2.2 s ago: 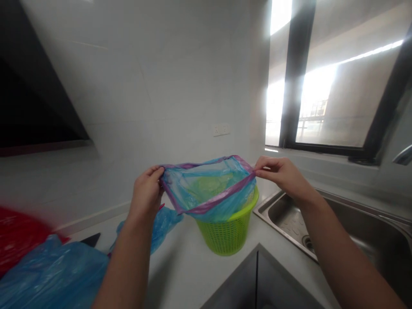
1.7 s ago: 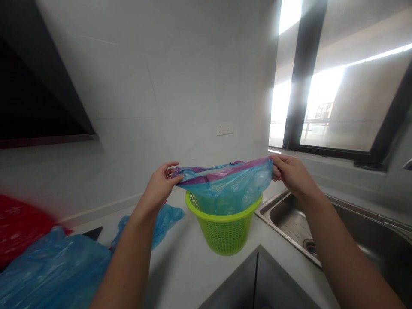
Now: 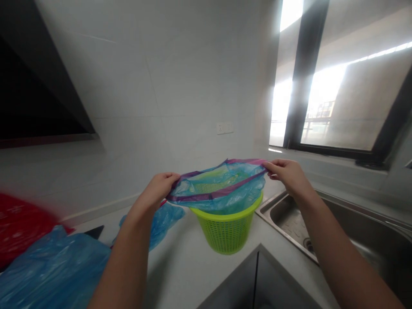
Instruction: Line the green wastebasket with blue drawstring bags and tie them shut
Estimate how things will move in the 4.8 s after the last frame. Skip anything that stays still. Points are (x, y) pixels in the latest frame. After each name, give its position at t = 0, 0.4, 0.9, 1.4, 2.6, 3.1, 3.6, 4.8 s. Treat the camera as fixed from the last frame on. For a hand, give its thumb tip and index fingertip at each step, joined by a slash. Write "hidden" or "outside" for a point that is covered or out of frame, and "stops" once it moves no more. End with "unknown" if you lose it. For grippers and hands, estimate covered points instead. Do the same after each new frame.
left hand: (186, 174)/(184, 183) (181, 173)/(178, 180) (185, 176)/(183, 182) (187, 172)/(185, 176) (203, 175)/(202, 183) (181, 167)/(176, 173) (188, 170)/(188, 168) (216, 177)/(206, 191)
right hand: (261, 163)/(264, 169) (263, 163)/(263, 159) (265, 158)/(265, 158) (257, 164)/(259, 166) (239, 182)/(233, 183) (248, 178)/(248, 169) (245, 177)/(246, 171) (241, 190)/(244, 198)

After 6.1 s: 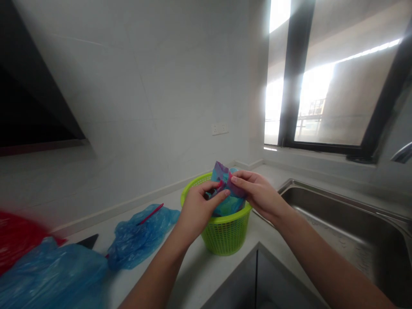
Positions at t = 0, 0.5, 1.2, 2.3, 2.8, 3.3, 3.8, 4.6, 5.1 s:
blue drawstring trash bag: (227, 192) (225, 192) (220, 184) (224, 186) (228, 185) (226, 184) (226, 185) (228, 187) (222, 187)
left hand: (228, 189)/(225, 189) (224, 190)/(222, 194) (165, 170)/(160, 172) (176, 175)/(175, 176) (186, 181)/(181, 188) (177, 178)/(176, 180) (178, 171)/(174, 170) (183, 177)/(179, 179) (173, 171)/(165, 170)
right hand: (231, 179)/(229, 181) (236, 176)/(235, 177) (265, 155)/(269, 156) (273, 156)/(277, 155) (277, 153)/(280, 148) (275, 160)/(275, 151) (277, 155)/(284, 151) (288, 151)/(291, 145) (276, 157)/(280, 155)

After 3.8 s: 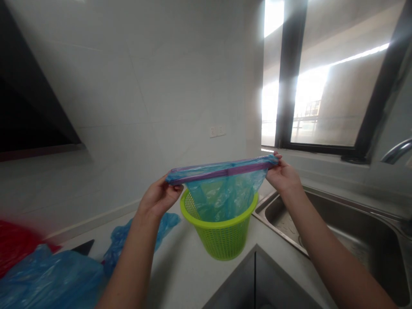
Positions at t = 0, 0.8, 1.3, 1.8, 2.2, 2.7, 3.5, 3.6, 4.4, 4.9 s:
blue drawstring trash bag: (223, 188) (225, 190) (219, 190) (221, 190) (221, 190) (215, 190) (223, 191) (220, 195) (221, 197) (216, 187)
left hand: (175, 175)/(170, 174) (180, 181)/(175, 183) (170, 175)/(162, 174) (179, 186)/(177, 181) (173, 181)/(171, 181) (170, 171)/(163, 174) (196, 182)/(195, 185) (206, 187)/(205, 188) (200, 184)/(201, 188) (158, 171)/(159, 162)
right hand: (273, 157)/(279, 154) (283, 154)/(285, 148) (272, 160)/(275, 158) (274, 155)/(274, 151) (275, 160)/(277, 155) (264, 165)/(269, 160) (246, 167)/(241, 165) (229, 182)/(226, 174) (232, 192)/(235, 197) (270, 157)/(266, 151)

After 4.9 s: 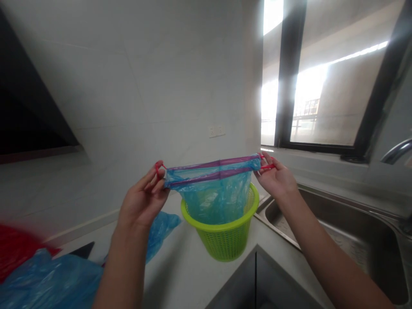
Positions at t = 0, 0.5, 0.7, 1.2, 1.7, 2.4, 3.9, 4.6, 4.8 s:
blue drawstring trash bag: (217, 189) (218, 191) (218, 193) (228, 202) (226, 207) (224, 204) (214, 206) (219, 191) (221, 199)
left hand: (159, 173)/(159, 164) (156, 170)/(150, 169) (145, 167)/(140, 167) (222, 176)/(222, 173) (223, 176)/(220, 172) (225, 176)/(222, 183) (210, 186)/(216, 189) (167, 172)/(167, 172) (172, 170)/(169, 182)
right hand: (270, 157)/(266, 152) (271, 159)/(274, 156) (270, 151)/(269, 155) (225, 171)/(229, 169) (221, 178)/(212, 180) (228, 166)/(225, 181) (221, 186)/(211, 187) (253, 161)/(253, 169) (247, 162)/(246, 167)

